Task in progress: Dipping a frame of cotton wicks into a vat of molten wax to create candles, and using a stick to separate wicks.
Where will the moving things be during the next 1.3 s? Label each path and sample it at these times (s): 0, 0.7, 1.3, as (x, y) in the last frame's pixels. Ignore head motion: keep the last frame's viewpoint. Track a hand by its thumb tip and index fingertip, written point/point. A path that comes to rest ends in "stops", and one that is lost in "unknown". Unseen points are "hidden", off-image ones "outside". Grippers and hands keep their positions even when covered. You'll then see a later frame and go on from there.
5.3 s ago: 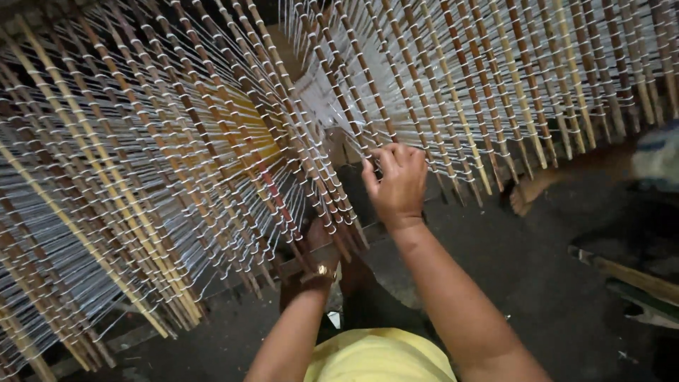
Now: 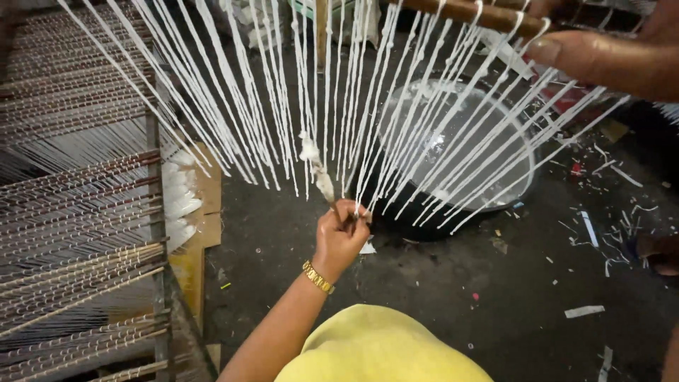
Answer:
three wooden rods with hanging wicks: (361, 64) (345, 148) (358, 179)
wax-coated stick: (325, 186) (454, 190) (498, 234)
left hand: (360, 219)/(365, 218) (393, 226)/(417, 197) (430, 242)/(453, 223)
right hand: (530, 49)/(515, 60) (449, 189)/(454, 173) (447, 225)/(460, 213)

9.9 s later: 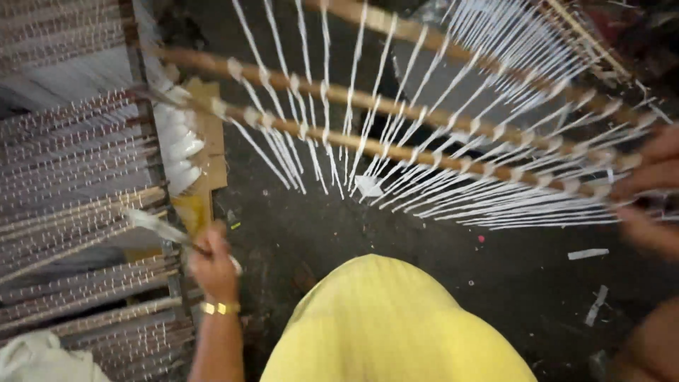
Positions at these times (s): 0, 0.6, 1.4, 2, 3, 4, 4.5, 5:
three wooden rods with hanging wicks: hidden (382, 192) (374, 191) (380, 198) (380, 204) (372, 184) (369, 179) (408, 167)
wax-coated stick: (180, 239) (356, 181) (336, 177) (279, 146) (326, 142) (200, 147) (209, 147) (244, 139)
left hand: (216, 238)/(226, 231) (305, 228)/(322, 193) (292, 222)/(304, 189) (260, 192)/(264, 153) (284, 194)/(300, 152) (248, 148)/(260, 143) (243, 137)/(246, 129) (277, 125)/(293, 106)

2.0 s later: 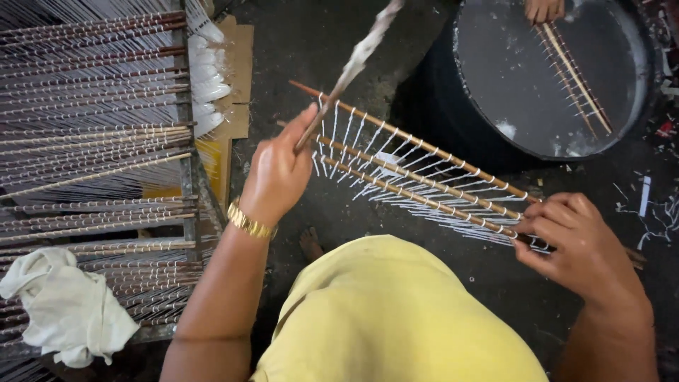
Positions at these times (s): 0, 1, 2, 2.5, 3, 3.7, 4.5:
three wooden rods with hanging wicks: (419, 178) (419, 185) (422, 163) (422, 156) (469, 152) (610, 64) outside
wax-coated stick: (331, 101) (383, 106) (247, 86) (258, 87) (298, 86) (324, 102) (338, 188)
left hand: (301, 147)/(313, 106) (326, 154)/(352, 112) (296, 97)/(310, 94) (295, 83)/(299, 75) (337, 76)/(355, 58) (343, 92)/(354, 91) (345, 209)/(346, 208)
right hand: (519, 246)/(519, 235) (514, 246)/(515, 237) (512, 239)/(522, 235) (517, 243)/(532, 240) (573, 238)/(586, 235) outside outside

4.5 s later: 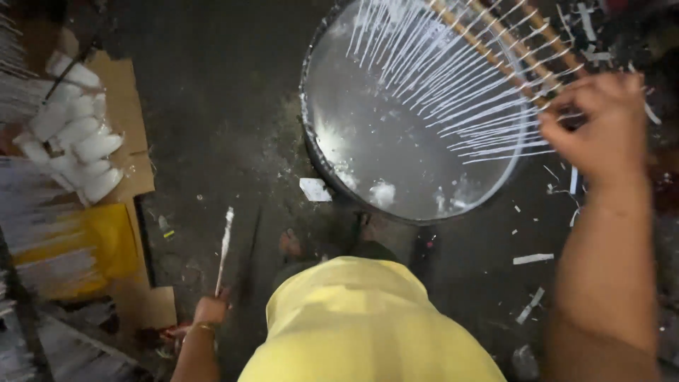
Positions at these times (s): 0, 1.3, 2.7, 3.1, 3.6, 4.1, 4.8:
three wooden rods with hanging wicks: (477, 58) (474, 58) (404, 82) (405, 82) (403, 88) (410, 87) (459, 61)
wax-coated stick: (222, 271) (298, 255) (295, 281) (294, 282) (292, 284) (273, 257) (288, 145)
left hand: (230, 295)/(234, 290) (305, 271)/(310, 278) (308, 302)/(309, 306) (306, 301)/(306, 303) (304, 303)/(303, 304) (286, 265)/(290, 270) (301, 168)/(309, 164)
right hand: (545, 114)/(555, 106) (511, 107)/(518, 103) (448, 144)/(454, 139) (446, 146)/(451, 141) (443, 147)/(448, 143) (450, 142)/(452, 141) (534, 115)/(532, 108)

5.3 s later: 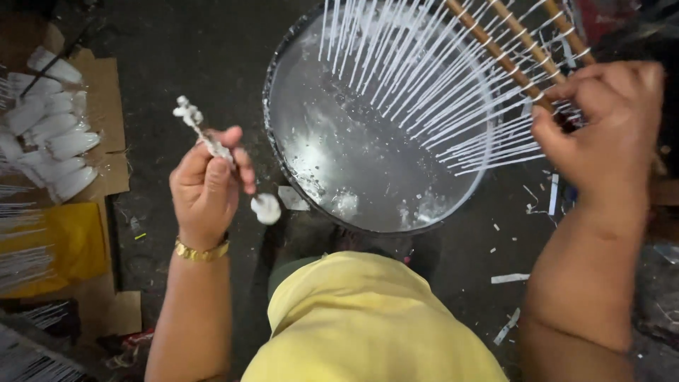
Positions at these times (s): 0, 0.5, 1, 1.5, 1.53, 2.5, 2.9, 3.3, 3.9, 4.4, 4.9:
three wooden rods with hanging wicks: (477, 53) (401, 88) (391, 97) (382, 98) (383, 101) (420, 78) (418, 69) (407, 79) (408, 18) (227, 76) outside
wax-coated stick: (221, 154) (257, 185) (307, 180) (286, 185) (285, 188) (274, 216) (306, 200) (216, 225) outside outside outside
left hand: (222, 162)/(228, 136) (256, 167)/(264, 152) (315, 170)/(322, 161) (289, 177)/(299, 171) (287, 179)/(295, 173) (322, 170)/(316, 183) (331, 178)/(334, 180) (329, 176)/(335, 182) outside outside outside
right hand: (543, 106)/(550, 97) (443, 152)/(449, 143) (429, 152)/(433, 146) (416, 155)/(421, 149) (416, 156)/(420, 149) (487, 123)/(487, 118) (492, 122)/(494, 116) (483, 129)/(485, 121) (565, 93)/(564, 67) (370, 135)/(370, 105) (127, 161)/(112, 141)

